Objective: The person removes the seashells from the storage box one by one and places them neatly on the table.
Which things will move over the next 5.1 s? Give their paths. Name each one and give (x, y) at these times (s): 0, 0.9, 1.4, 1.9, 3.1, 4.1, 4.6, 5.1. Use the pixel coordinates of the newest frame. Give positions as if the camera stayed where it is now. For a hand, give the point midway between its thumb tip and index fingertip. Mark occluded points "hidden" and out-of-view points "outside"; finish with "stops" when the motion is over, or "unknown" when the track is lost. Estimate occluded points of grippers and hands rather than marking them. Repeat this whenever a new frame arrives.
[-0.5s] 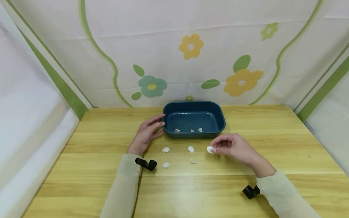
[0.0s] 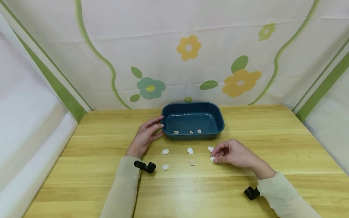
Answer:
right hand: (213, 161) (214, 161) (214, 161) (214, 161) (213, 142) (184, 130) (183, 132) (183, 134)

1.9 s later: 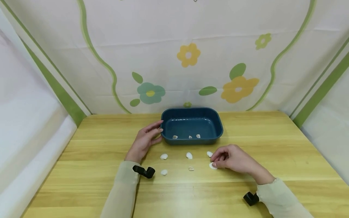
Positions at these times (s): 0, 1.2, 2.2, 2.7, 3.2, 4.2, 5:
right hand: (212, 165) (212, 146) (183, 134) (182, 136) (182, 138) (179, 138) (175, 137)

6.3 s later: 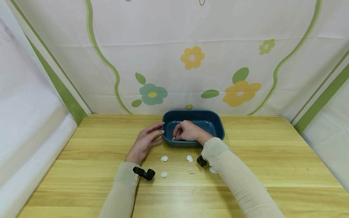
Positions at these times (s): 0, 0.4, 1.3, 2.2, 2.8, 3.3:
small beige seashell: (174, 139) (172, 134) (171, 132) (173, 166) (167, 186) (163, 189)
right hand: (174, 139) (172, 134) (171, 133) (173, 168) (165, 190) (162, 194)

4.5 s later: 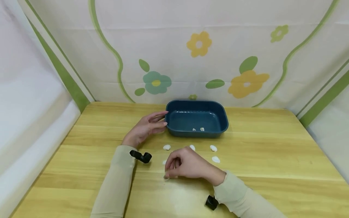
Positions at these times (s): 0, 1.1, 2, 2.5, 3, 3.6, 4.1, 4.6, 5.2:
right hand: (166, 175) (216, 132) (196, 124) (195, 130) (194, 130) (193, 129) stops

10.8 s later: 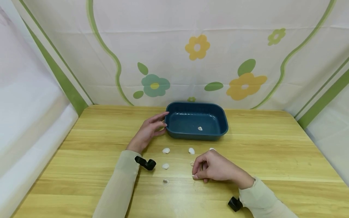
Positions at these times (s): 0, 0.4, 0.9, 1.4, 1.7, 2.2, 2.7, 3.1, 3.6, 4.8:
small cream seashell: (200, 128) (200, 128) (200, 128) (200, 128) (200, 128) (200, 128) (200, 129) (197, 129) (195, 127) (200, 113)
right hand: (194, 179) (198, 168) (221, 148) (220, 147) (213, 137) (201, 124) (200, 128) (198, 130) (195, 128) (200, 114)

